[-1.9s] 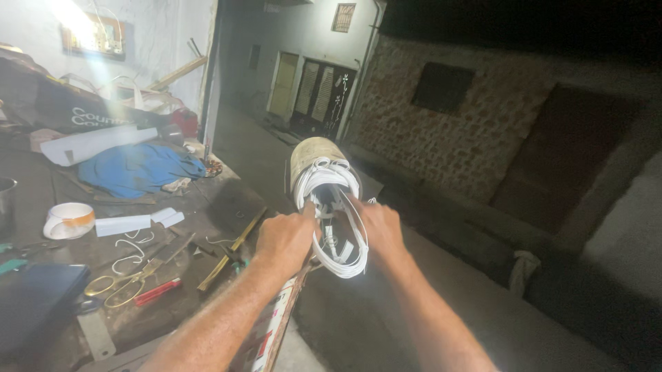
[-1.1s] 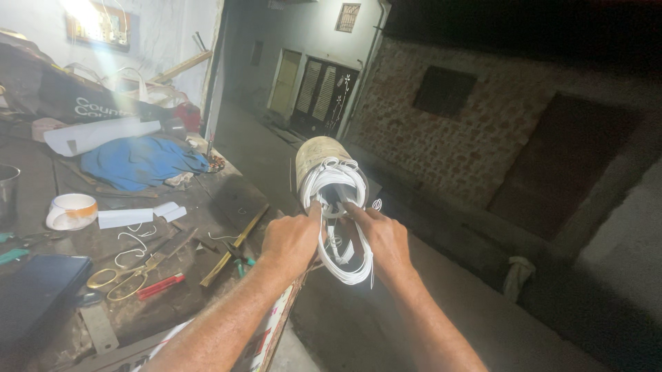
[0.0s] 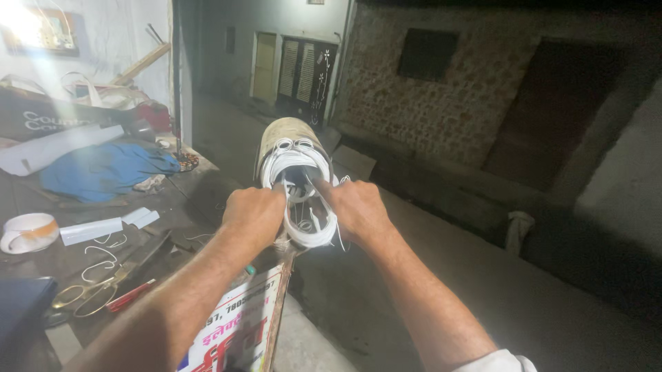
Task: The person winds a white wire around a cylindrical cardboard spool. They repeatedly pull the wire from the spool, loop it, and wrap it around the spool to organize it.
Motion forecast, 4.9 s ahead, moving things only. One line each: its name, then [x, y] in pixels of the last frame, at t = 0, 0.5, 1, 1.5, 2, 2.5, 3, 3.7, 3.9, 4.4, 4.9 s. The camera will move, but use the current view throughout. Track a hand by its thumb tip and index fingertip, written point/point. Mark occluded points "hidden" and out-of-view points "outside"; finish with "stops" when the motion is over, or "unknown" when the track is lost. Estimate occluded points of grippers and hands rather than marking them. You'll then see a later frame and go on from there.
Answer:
tan cylindrical spool (motor housing): [292, 149] [293, 152] [296, 150] [292, 149] [287, 149] [278, 151] [281, 153] [279, 156] [280, 149] [276, 154] [277, 155]
white wire coil: [304, 202] [303, 198] [304, 199] [301, 189] [301, 190] [297, 189] [300, 191] [298, 192] [299, 182] stops
left hand: [272, 215]/[273, 201] [271, 221]/[270, 209] [277, 217]/[283, 186] [283, 212]/[277, 199] [272, 213]/[278, 190] [277, 222]/[274, 198] [272, 212]/[275, 201] [277, 228]/[274, 210] [279, 210]/[278, 201] [291, 220]/[281, 201] [292, 228]/[285, 202]
right hand: [317, 205]/[319, 184] [318, 199]/[322, 184] [328, 207]/[318, 179] [324, 190]/[328, 186] [333, 208]/[321, 177] [326, 211]/[315, 177] [325, 194]/[331, 191] [329, 203]/[320, 184] [324, 185]/[328, 182] [335, 215]/[320, 183] [331, 213]/[319, 193]

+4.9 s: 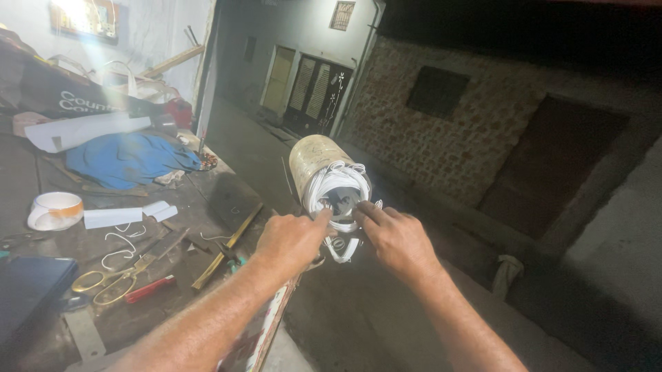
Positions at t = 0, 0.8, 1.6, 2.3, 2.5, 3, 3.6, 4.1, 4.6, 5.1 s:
tan cylindrical spool (motor housing): [324, 166] [326, 164] [328, 160] [328, 163] [329, 161] [335, 163] [327, 162] [328, 170] [339, 169] [329, 165]
white wire coil: [340, 198] [335, 189] [329, 185] [328, 187] [329, 184] [336, 189] [324, 185] [377, 185] [292, 158] [307, 171]
left hand: [326, 239]/[322, 212] [312, 210]/[309, 209] [309, 226]/[308, 200] [321, 227]/[321, 220] [320, 224]/[320, 214] [316, 214]/[314, 193] [288, 219]/[290, 174] [286, 213]/[293, 179] [274, 203]/[275, 172] [299, 230]/[314, 204]
right hand: [368, 230]/[359, 209] [355, 205]/[353, 201] [345, 233]/[342, 215] [340, 231]/[335, 213] [350, 229]/[340, 210] [349, 230]/[358, 212] [310, 197]/[347, 157] [354, 194]/[389, 166] [375, 206]/[398, 195] [351, 218]/[358, 212]

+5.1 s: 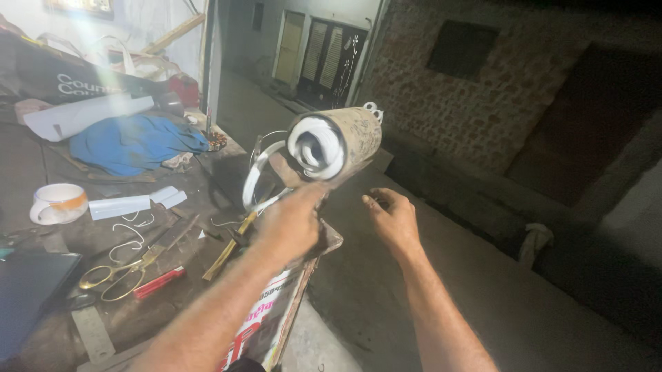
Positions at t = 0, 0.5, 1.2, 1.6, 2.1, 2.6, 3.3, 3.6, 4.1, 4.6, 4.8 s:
tan cylindrical spool (motor housing): [339, 141] [332, 136] [345, 129] [349, 125] [350, 131] [346, 134] [335, 125] [335, 125] [341, 132] [337, 132] [344, 134]
white wire coil: [316, 148] [334, 156] [348, 152] [347, 151] [353, 153] [336, 153] [344, 147] [342, 149] [340, 157] [341, 154] [348, 156]
left hand: [309, 213]/[325, 184] [336, 225]/[343, 206] [331, 146]/[328, 129] [333, 137]/[336, 119] [340, 161]/[327, 122] [313, 151]/[319, 112] [326, 156]/[322, 112] [324, 158]/[320, 114] [317, 156]/[314, 122] [323, 193]/[315, 176] [323, 194]/[319, 177]
right hand: [366, 198]/[374, 190] [359, 189]/[363, 182] [319, 186]/[328, 174] [314, 198]/[319, 193] [309, 215]/[308, 202] [308, 221]/[312, 211] [337, 190]/[340, 175] [334, 186]/[337, 182] [330, 189]/[330, 177] [334, 197]/[335, 174] [338, 202]/[348, 176]

